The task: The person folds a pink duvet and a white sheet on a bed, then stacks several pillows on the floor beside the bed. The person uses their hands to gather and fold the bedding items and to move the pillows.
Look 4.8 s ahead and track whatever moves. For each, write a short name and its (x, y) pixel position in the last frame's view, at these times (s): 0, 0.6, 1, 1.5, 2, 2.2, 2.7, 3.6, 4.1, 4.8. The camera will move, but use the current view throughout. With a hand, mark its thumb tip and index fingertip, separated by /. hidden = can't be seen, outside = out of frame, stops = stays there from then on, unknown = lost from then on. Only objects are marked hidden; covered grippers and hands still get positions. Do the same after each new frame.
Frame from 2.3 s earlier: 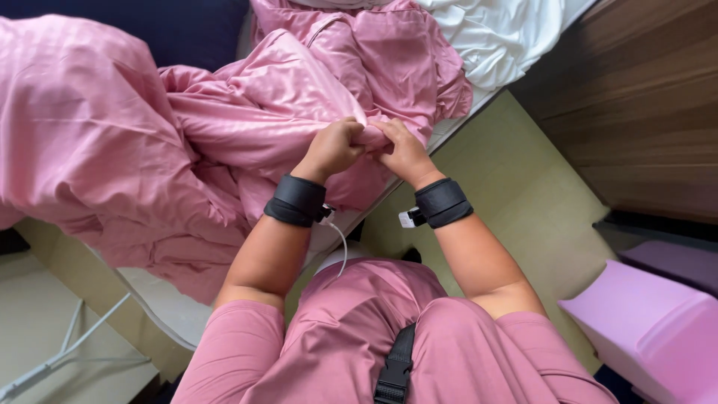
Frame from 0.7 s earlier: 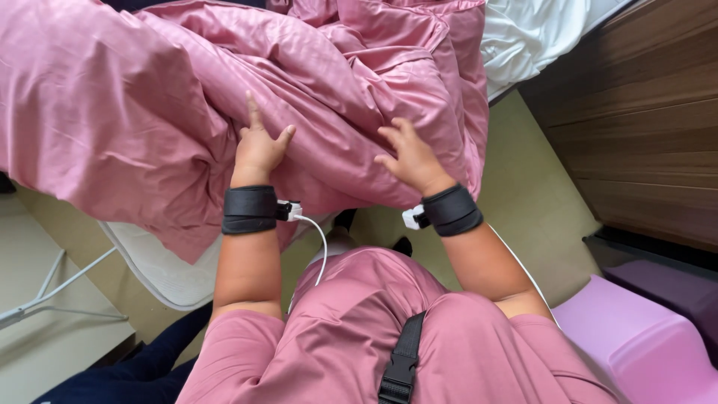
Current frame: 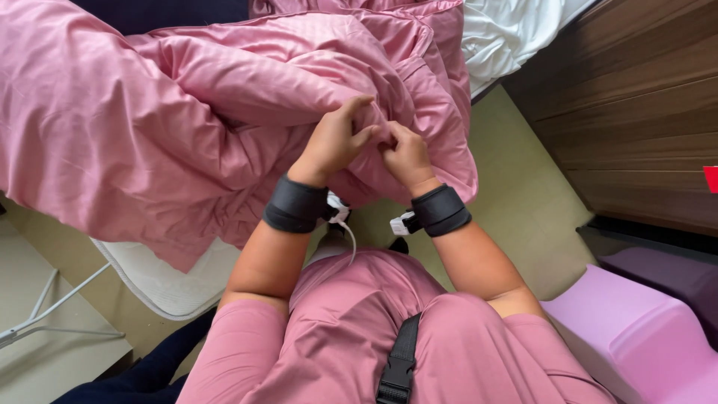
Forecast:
pink duvet: (236, 129) (247, 127) (255, 119) (268, 110) (267, 122) (266, 122) (278, 112) (339, 114) (341, 114) (348, 123)
left hand: (376, 130)/(371, 95) (201, 147)/(111, 148) (269, 107)/(267, 101) (367, 99)/(363, 89) (381, 127)/(374, 119) (373, 139)/(370, 129) (266, 129)/(198, 109) (443, 116)/(427, 64) (440, 141)/(435, 129) (270, 152)/(232, 132)
right hand: (379, 138)/(378, 122) (407, 161)/(405, 148) (455, 161)/(451, 148) (541, 143)/(545, 123) (377, 183)/(394, 123) (379, 156)/(381, 151) (402, 152)/(404, 144) (539, 169)/(546, 162) (403, 192)/(444, 123) (439, 139)/(445, 123)

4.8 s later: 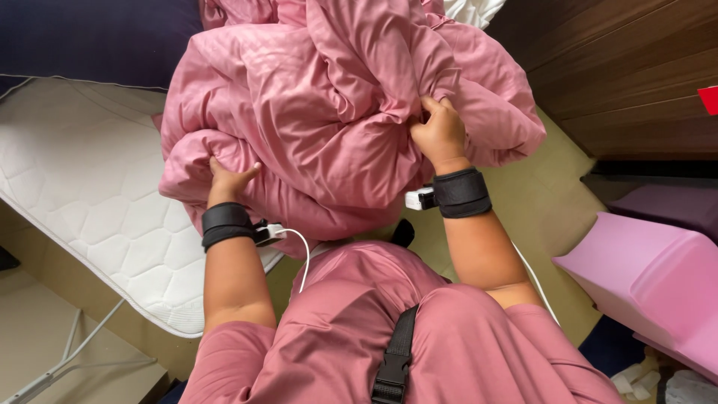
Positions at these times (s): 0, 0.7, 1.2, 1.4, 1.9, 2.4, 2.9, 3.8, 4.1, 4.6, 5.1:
pink duvet: (331, 118) (357, 97) (579, 162) (593, 186) (561, 189) stops
pink sheet: (247, 11) (247, 11) (247, 11) (247, 11) (247, 11) (247, 11) (247, 11) (247, 11) (324, 19) (363, 44) (407, 66)
left hand: (254, 162)/(213, 150) (359, 124)/(339, 93) (616, 181)/(631, 142) (631, 187)/(652, 145) (537, 141)/(528, 124) (443, 129)/(432, 115) (313, 114)/(307, 109) (349, 83)/(346, 76) (371, 93)/(379, 82) (426, 126)/(425, 91) (436, 136)/(451, 116)
right hand: (414, 119)/(418, 101) (525, 148)/(533, 144) outside outside (632, 223)/(641, 213) (572, 180)/(577, 162) (435, 99)/(436, 90) (411, 114)/(411, 109) (396, 98)/(401, 66) (458, 114)/(449, 101) (547, 89)/(554, 79)

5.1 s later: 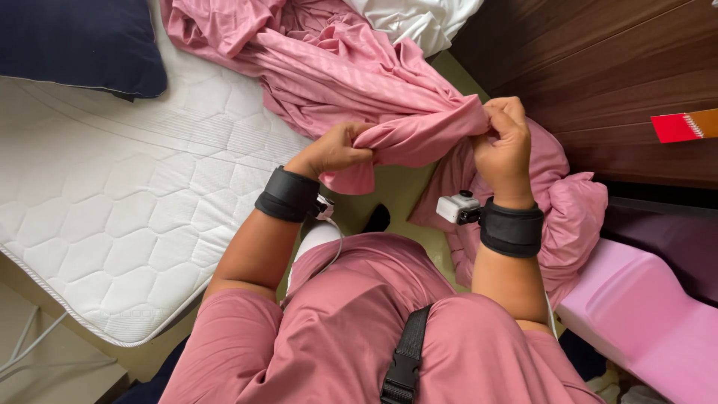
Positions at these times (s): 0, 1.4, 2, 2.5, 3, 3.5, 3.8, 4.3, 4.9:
pink sheet: (337, 90) (317, 64) (320, 73) (338, 84) (367, 99) (472, 137) (575, 193) (569, 209) (569, 209)
left hand: (371, 159)/(387, 139) (329, 125)/(336, 105) (322, 154)/(322, 88) (322, 127)/(340, 102) (346, 142)/(363, 76) (445, 132)/(452, 103) (598, 181)/(618, 152) (597, 162)/(597, 140) (403, 58)/(394, 54)
right hand: (471, 122)/(475, 113) (381, 105)/(414, 55) (352, 137)/(361, 120) (355, 140)/(387, 74) (404, 147)/(420, 116) (581, 188)/(625, 174) (683, 255)/outside (679, 246)/(703, 242) (516, 127)/(525, 109)

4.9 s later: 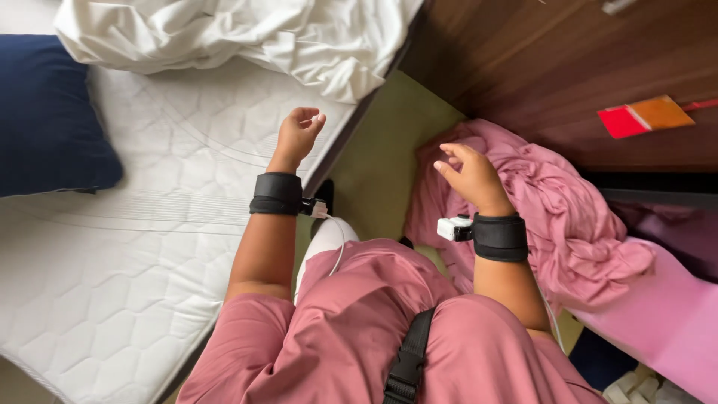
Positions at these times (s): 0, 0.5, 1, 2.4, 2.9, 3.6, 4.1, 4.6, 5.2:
white sheet: (247, 34) (247, 34) (256, 27) (238, 15) (241, 26) (313, 76) (391, 115) (380, 113) (347, 118)
left hand: (324, 113)/(317, 109) (249, 96)/(239, 90) (252, 90)/(241, 89) (261, 96)/(265, 96) (253, 110)/(254, 100) (299, 102)/(287, 94) (343, 108)/(353, 114) (331, 128)/(326, 145) (302, 163)/(305, 147)
right hand: (437, 164)/(444, 144) (330, 106)/(332, 96) (310, 104)/(313, 95) (257, 95)/(243, 57) (290, 83)/(285, 75) (396, 96)/(391, 90) (510, 80)/(519, 70) (443, 156)/(442, 148) (313, 161)/(295, 155)

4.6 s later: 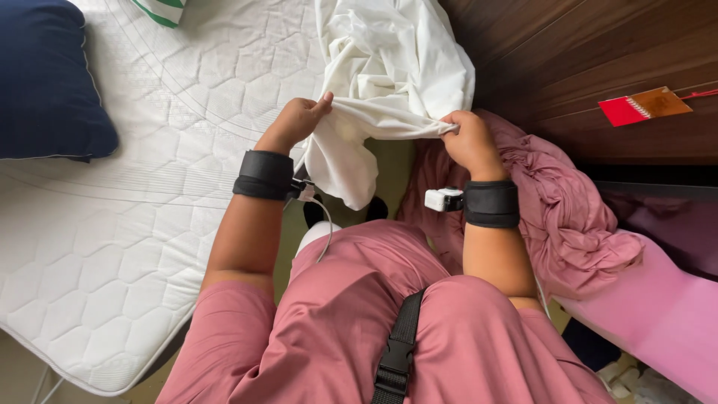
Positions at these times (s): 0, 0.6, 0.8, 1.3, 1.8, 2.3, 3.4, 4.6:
white sheet: (381, 84) (378, 85) (369, 89) (344, 105) (389, 102) (513, 142) (529, 166) (529, 166)
left hand: (332, 97)/(326, 117) (301, 131)/(305, 114) (280, 126)/(278, 111) (241, 114)/(243, 106) (370, 106)/(364, 104) (579, 141)/(568, 134) (398, 140)/(390, 128) outside
right hand: (443, 130)/(443, 122) (313, 125)/(295, 117) (338, 133)/(336, 96) (344, 131)/(334, 123) (456, 145)/(448, 138) (666, 190)/(662, 187) (461, 171)/(462, 154) outside

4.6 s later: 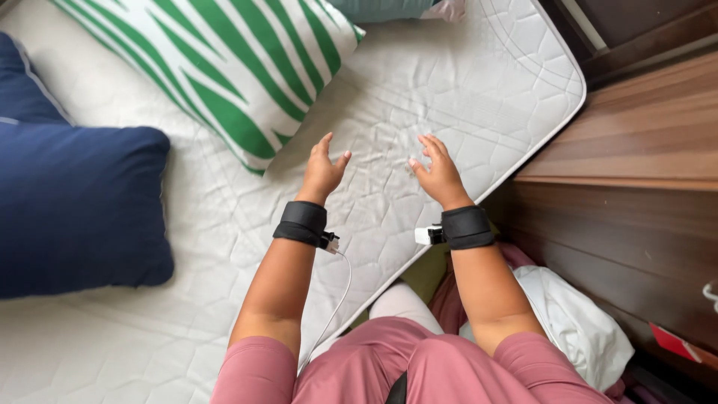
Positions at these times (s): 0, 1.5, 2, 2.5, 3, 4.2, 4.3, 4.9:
teal, navy and pink cushion: (393, 9) outside outside outside (388, 24) outside outside outside
left hand: (348, 153)/(328, 132) (444, 21)/(440, 7) (428, 65)/(429, 50) (400, 124)/(406, 116) (387, 183)/(393, 175) (422, 327)/(442, 302) (445, 352)/(462, 320) (509, 395)/(537, 349)
right hand: (409, 162)/(419, 136) (455, 101)/(461, 86) (452, 96)/(462, 78) (414, 109)/(419, 105) (390, 159)/(397, 168) outside outside outside

